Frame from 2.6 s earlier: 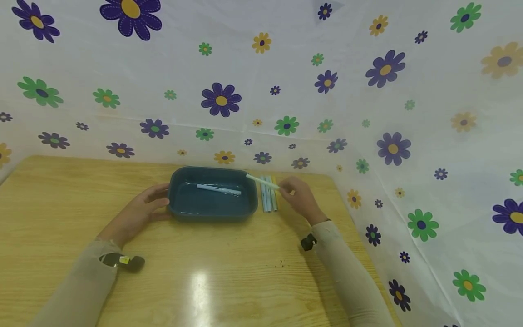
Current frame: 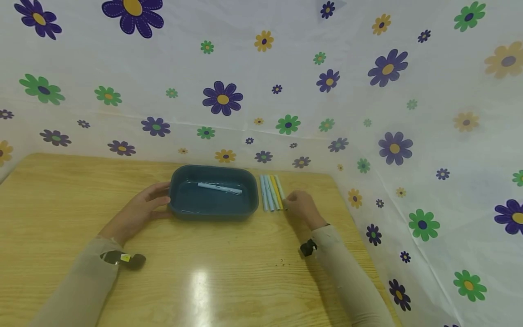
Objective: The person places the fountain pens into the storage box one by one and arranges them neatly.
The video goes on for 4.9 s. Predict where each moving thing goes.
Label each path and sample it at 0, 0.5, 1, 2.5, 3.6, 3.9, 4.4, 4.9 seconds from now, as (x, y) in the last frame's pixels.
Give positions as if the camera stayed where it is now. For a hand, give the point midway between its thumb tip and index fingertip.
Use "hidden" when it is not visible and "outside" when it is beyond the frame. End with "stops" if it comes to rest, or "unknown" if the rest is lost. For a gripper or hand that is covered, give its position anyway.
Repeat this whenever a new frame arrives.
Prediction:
right hand: (286, 201) (289, 202) (289, 196) (280, 183) (270, 182) (267, 182) (263, 181) (255, 180)

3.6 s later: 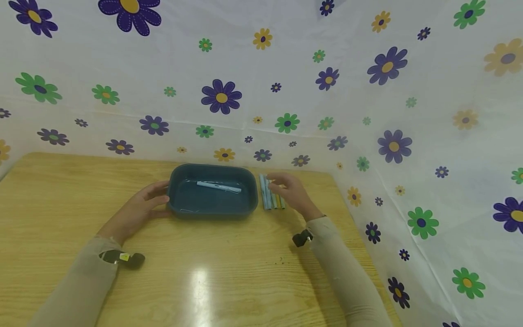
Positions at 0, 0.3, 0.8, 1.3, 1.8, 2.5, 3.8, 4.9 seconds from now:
right hand: (269, 180) (266, 181) (263, 180) (254, 179) (250, 177) (238, 180) (237, 189) (232, 189)

